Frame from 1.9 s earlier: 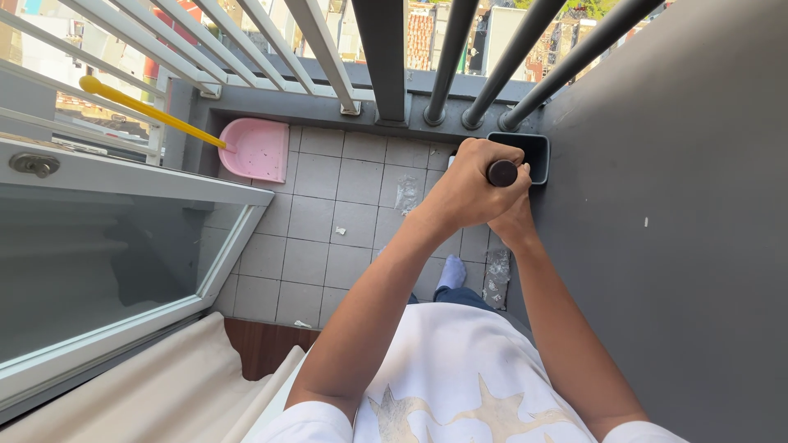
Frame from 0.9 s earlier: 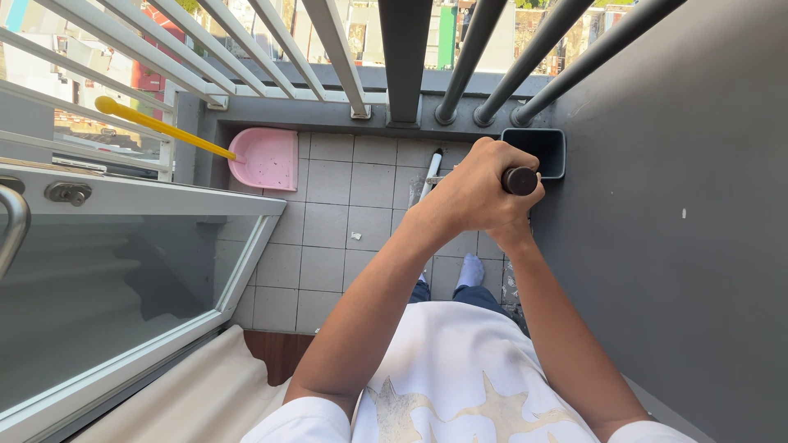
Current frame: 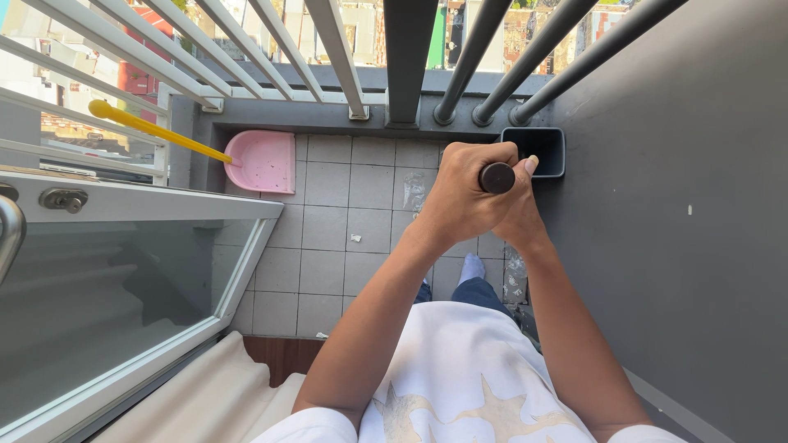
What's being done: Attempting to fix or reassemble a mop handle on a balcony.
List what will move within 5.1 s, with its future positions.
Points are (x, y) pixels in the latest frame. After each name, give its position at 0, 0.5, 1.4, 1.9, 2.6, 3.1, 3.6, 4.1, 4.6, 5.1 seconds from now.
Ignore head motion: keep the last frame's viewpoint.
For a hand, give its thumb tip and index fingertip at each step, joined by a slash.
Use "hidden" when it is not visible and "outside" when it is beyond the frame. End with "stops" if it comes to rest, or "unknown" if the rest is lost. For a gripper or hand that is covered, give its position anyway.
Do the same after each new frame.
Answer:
mop with dark handle and white head: (496, 178) (487, 172) (501, 156) (506, 155) (500, 147) (505, 145) (493, 151) (499, 151) (500, 151) (493, 158)
left hand: (532, 167)/(501, 191) (515, 164)/(483, 185) (517, 164)/(495, 180) (530, 158)/(496, 173) (529, 142)/(498, 167) (537, 135)/(514, 159) (520, 141)/(495, 163) (522, 146)/(498, 167) (522, 147)/(503, 166) (520, 152)/(496, 180)
right hand: (471, 189)/(480, 187) (470, 185)/(476, 187) (441, 186)/(444, 161) (454, 189)/(467, 162) (474, 169)/(481, 156) (491, 164)/(495, 160) (480, 169)/(485, 163) (464, 178)/(473, 160) (450, 185)/(455, 159) (459, 189)/(468, 168)

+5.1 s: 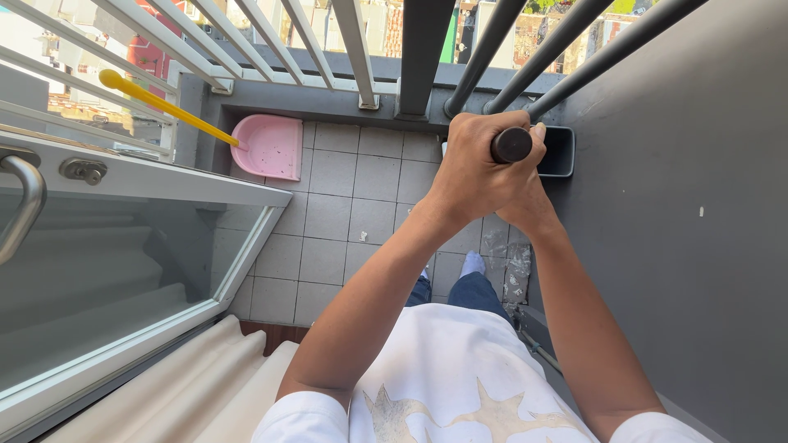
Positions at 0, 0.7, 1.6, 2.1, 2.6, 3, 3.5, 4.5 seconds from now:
mop with dark handle and white head: (511, 145) (499, 145) (491, 155) (464, 143) (506, 175) (493, 152) (463, 138) (468, 90)
left hand: (543, 135)/(517, 164) (525, 151)/(486, 164) (514, 164)/(476, 178) (497, 147)/(467, 176) (529, 188)/(514, 190) (525, 141)/(502, 172) (494, 108)/(484, 146) (507, 44)/(491, 85)
right hand: (472, 178)/(483, 157) (460, 183)/(473, 159) (454, 175)/(464, 158) (443, 181)/(450, 180) (443, 182)/(455, 162) (445, 173)/(459, 152) (469, 165)/(478, 171) (475, 124)/(481, 132)

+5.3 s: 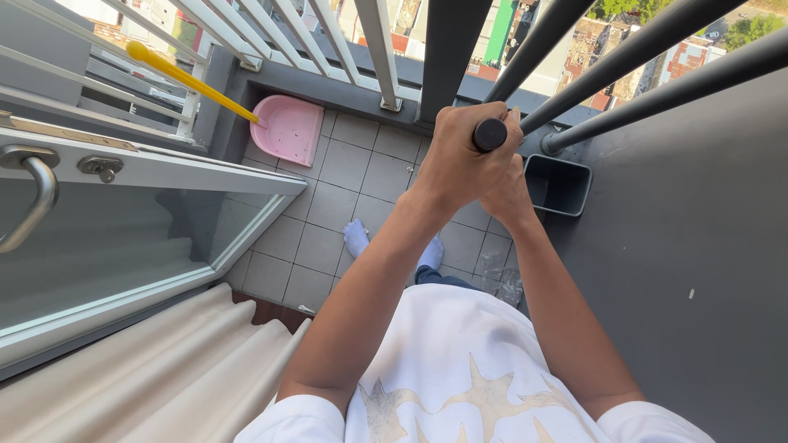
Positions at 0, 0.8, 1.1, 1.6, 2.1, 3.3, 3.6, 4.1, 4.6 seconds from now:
mop with dark handle and white head: (489, 134) (452, 139) (453, 143) (447, 138) (453, 141) (468, 155) (471, 151) (441, 156) (441, 157)
left hand: (519, 118)/(495, 153) (483, 112)/(465, 150) (483, 115)/(472, 153) (476, 112)/(467, 147) (483, 122)/(462, 159) (487, 141)/(476, 164) (488, 136)/(474, 168) (464, 138)/(452, 174) (464, 142)/(448, 174)
right hand: (466, 169)/(471, 167) (452, 169)/(462, 179) (458, 170)/(466, 181) (458, 165)/(460, 169) (455, 170)/(463, 181) (428, 190)/(435, 161) (439, 182)/(448, 167) (447, 176)/(455, 185) (441, 175)/(447, 180)

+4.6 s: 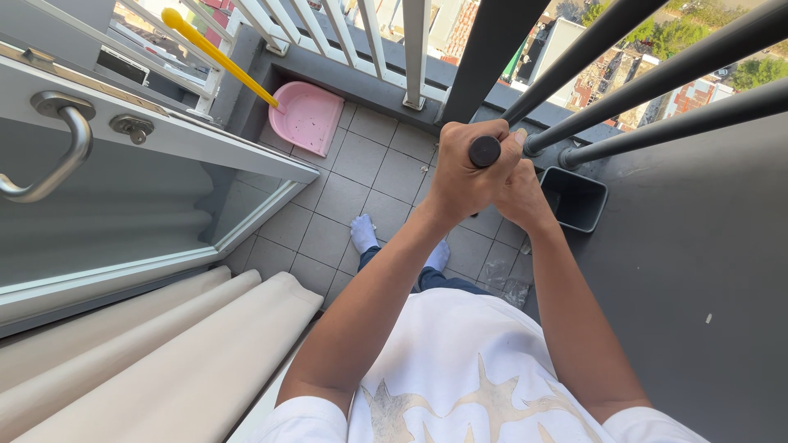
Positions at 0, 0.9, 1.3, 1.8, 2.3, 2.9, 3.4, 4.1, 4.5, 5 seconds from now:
mop with dark handle and white head: (484, 151) (514, 153) (523, 161) (506, 150) (454, 147) (418, 139) (400, 116) (377, 101) (365, 100) (355, 91)
left hand: (523, 134)/(499, 167) (542, 148)/(517, 170) (551, 153)/(528, 174) (542, 142)/(517, 165) (481, 124)/(462, 156) (433, 111)/(411, 138) (403, 86)/(380, 112) (368, 69)/(348, 96) (352, 65)/(334, 92) (331, 51)/(316, 79)
right hand: (475, 172)/(480, 178) (466, 181)/(475, 171) (449, 184)/(452, 152) (463, 181)/(473, 165) (451, 167)/(460, 174) (426, 156)/(432, 162) (397, 140)/(407, 133) (358, 136)/(374, 116) (346, 136)/(359, 123) (344, 132)/(358, 110)

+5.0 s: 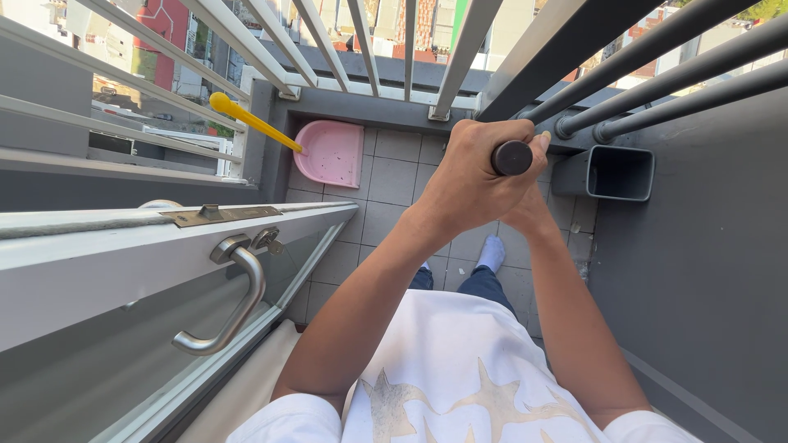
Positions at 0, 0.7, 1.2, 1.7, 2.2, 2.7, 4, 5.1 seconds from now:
mop with dark handle and white head: (511, 158) (500, 160) (480, 162) (489, 165) (498, 158) (507, 153) (475, 159) (505, 157)
left hand: (546, 144)/(519, 170) (542, 141)/(514, 173) (522, 140)/(498, 174) (523, 147)/(495, 175) (532, 140)/(511, 168) (541, 139)/(511, 170) (517, 137)/(492, 170) (535, 140)/(513, 172)
right hand: (466, 188)/(479, 164) (480, 174)/(487, 174) (484, 175)/(486, 184) (472, 178)/(478, 171) (463, 184)/(470, 171) (456, 173)/(471, 153) (467, 152)/(473, 164) (462, 163)/(467, 164)

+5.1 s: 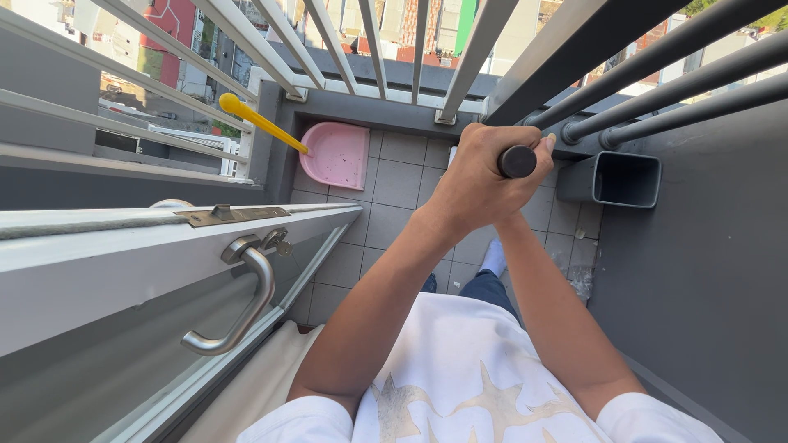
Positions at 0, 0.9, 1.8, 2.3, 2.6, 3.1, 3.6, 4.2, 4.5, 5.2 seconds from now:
mop with dark handle and white head: (517, 161) (538, 146) (502, 148) (478, 150) (464, 155) (464, 152) (432, 125) (397, 101) (384, 106) (392, 132)
left hand: (551, 145)/(527, 176) (599, 123)/(561, 165) (546, 125)/(517, 160) (506, 133)/(470, 155) (482, 140)/(448, 161) (476, 136)/(443, 161) (435, 94)/(405, 129) (402, 73)/(380, 111) (387, 77)/(368, 112) (402, 109)/(372, 133)
right hand: (472, 167)/(477, 168) (512, 140)/(508, 151) (484, 143)/(482, 155) (455, 144)/(458, 158) (453, 150)/(452, 161) (442, 149)/(441, 148) (440, 122)/(442, 136) (392, 110)/(400, 124) (396, 107)/(400, 122) (406, 127)/(408, 151)

